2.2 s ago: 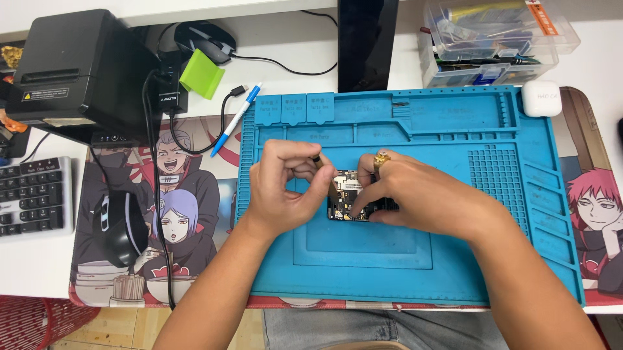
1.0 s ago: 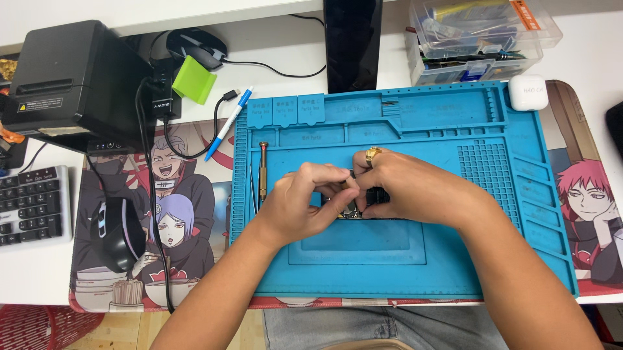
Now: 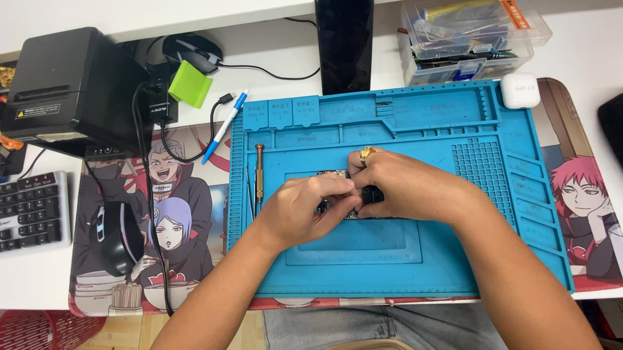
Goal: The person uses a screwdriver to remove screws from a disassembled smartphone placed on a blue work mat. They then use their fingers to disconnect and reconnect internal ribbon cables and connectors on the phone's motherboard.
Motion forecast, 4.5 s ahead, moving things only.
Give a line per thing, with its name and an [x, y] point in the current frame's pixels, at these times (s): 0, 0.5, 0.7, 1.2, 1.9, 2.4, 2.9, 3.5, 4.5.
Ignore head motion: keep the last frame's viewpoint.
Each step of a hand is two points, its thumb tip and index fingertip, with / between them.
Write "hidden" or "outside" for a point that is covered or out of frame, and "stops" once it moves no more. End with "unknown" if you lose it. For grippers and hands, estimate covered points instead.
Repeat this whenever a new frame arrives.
left hand: [357, 194]/[354, 186] [365, 201]/[364, 196] [365, 205]/[362, 198] [363, 202]/[356, 199] [372, 217]/[365, 212] [367, 212]/[355, 210] [370, 216]/[360, 214] [369, 221]/[365, 216] [368, 222]/[357, 215]

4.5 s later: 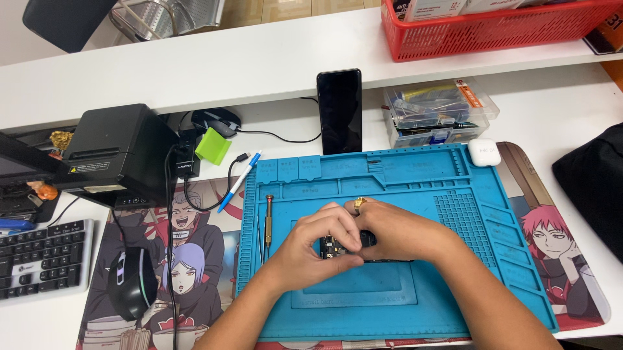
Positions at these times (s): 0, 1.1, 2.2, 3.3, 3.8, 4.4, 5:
brass precision screwdriver: hidden hidden hidden [275, 179] [298, 187] stops
left hand: [364, 259]/[354, 252] [366, 260]/[360, 253] [333, 218]/[324, 210] [278, 183]/[267, 159] [300, 187]/[273, 163] [304, 189]/[276, 167] [306, 190]/[279, 168]
right hand: [353, 256]/[362, 253] [354, 257]/[366, 252] [352, 252]/[353, 250] [353, 216]/[348, 215] [337, 218]/[331, 205] [337, 217]/[335, 212] [338, 213]/[337, 212]

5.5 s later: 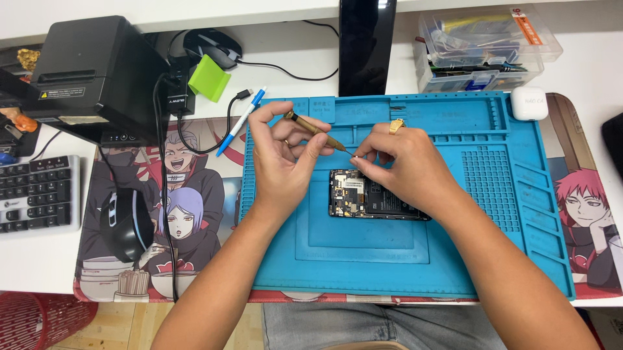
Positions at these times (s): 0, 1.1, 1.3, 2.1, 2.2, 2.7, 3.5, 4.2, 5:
brass precision screwdriver: [318, 133] [323, 136] [325, 135] [441, 138] [451, 141] [449, 154] [468, 152] [466, 154] [464, 154]
left hand: [321, 134]/[290, 106] [327, 139]/[300, 112] [324, 138]/[297, 112] [427, 151]/[424, 121] [435, 152]/[436, 125] [436, 164]/[442, 143] [450, 164]/[464, 146] [451, 163]/[472, 146] [451, 164]/[471, 140]
right hand: [359, 159]/[359, 159] [359, 161]/[360, 160] [367, 160]/[366, 144] [443, 179]/[433, 170] [441, 179]/[432, 170] [437, 179]/[432, 170] [438, 178]/[431, 169] [434, 180]/[438, 177] [435, 179]/[442, 178]

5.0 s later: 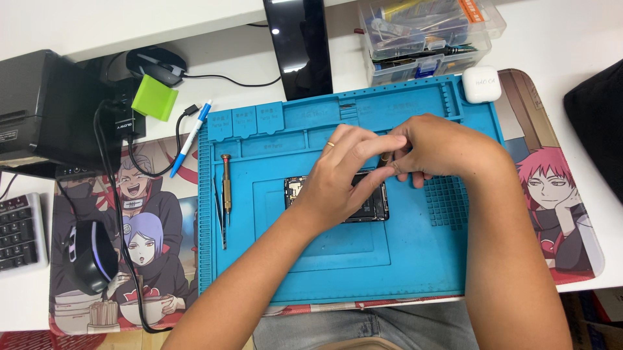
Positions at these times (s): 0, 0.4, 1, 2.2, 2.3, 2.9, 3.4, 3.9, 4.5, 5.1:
opened smartphone with exposed board and battery: [336, 199] [336, 199] [336, 198] [336, 197] [337, 198] [331, 185] [318, 132] [317, 135] stops
brass precision screwdriver: [388, 157] [388, 158] [386, 158] hidden hidden hidden [222, 184] stops
left hand: [390, 164]/[403, 138] [385, 161]/[406, 142] [393, 167]/[403, 141] [232, 189]/[238, 168] [230, 187]/[236, 167] [268, 119]/[278, 103] [305, 143]/[311, 127] [305, 145]/[308, 129] [284, 129]/[292, 143] [287, 134]/[302, 109]
right hand: [389, 176]/[397, 173] [388, 175]/[395, 172] [394, 174]/[396, 172] [330, 232]/[321, 167] [331, 234]/[322, 168] [324, 184]/[326, 172] [315, 136]/[320, 121] [315, 134]/[319, 121] [307, 141]/[313, 128] [306, 145]/[313, 133]

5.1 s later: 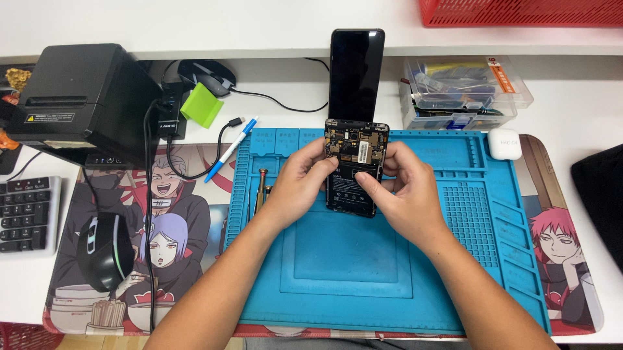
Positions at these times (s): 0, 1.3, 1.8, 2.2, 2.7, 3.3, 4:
opened smartphone with exposed board and battery: [355, 167] [365, 174] [364, 180] [361, 177] [367, 175] [365, 179] [354, 232]
left hand: [337, 159]/[351, 140] [361, 176]/[367, 154] [361, 181]/[367, 161] [359, 175]/[366, 155] [354, 173]/[361, 153] [353, 178]/[357, 167] [305, 134]/[307, 129]
right hand: [355, 173]/[364, 163] [373, 152]/[370, 148] [378, 151]/[370, 150] [372, 157]/[369, 146] [371, 157]/[368, 148] [369, 165]/[367, 150] [339, 221]/[327, 197]

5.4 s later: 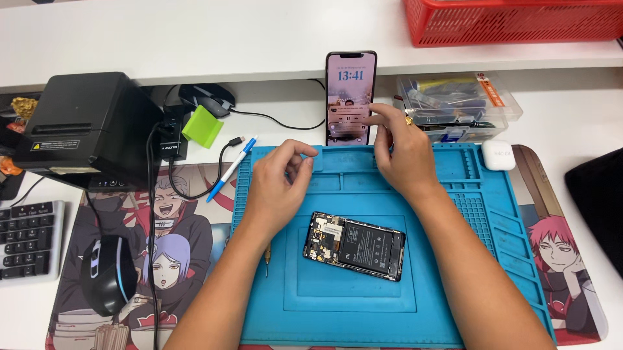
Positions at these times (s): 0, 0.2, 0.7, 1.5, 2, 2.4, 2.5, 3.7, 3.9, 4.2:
left hand: [306, 159]/[314, 154] [308, 159]/[316, 155] [293, 157]/[309, 163] [291, 165]/[310, 158] [293, 161]/[312, 159] [296, 161]/[313, 160] [296, 161]/[313, 159] [298, 161]/[315, 162] [307, 166]/[326, 167] [308, 173]/[318, 155]
right hand: [384, 126]/[370, 108] [384, 126]/[372, 107] [389, 131]/[373, 106] [393, 132]/[376, 104] [390, 134]/[369, 104] [391, 134]/[372, 101] [391, 134]/[372, 101] [389, 134]/[370, 103] [369, 135]/[352, 118] [287, 207]/[293, 205]

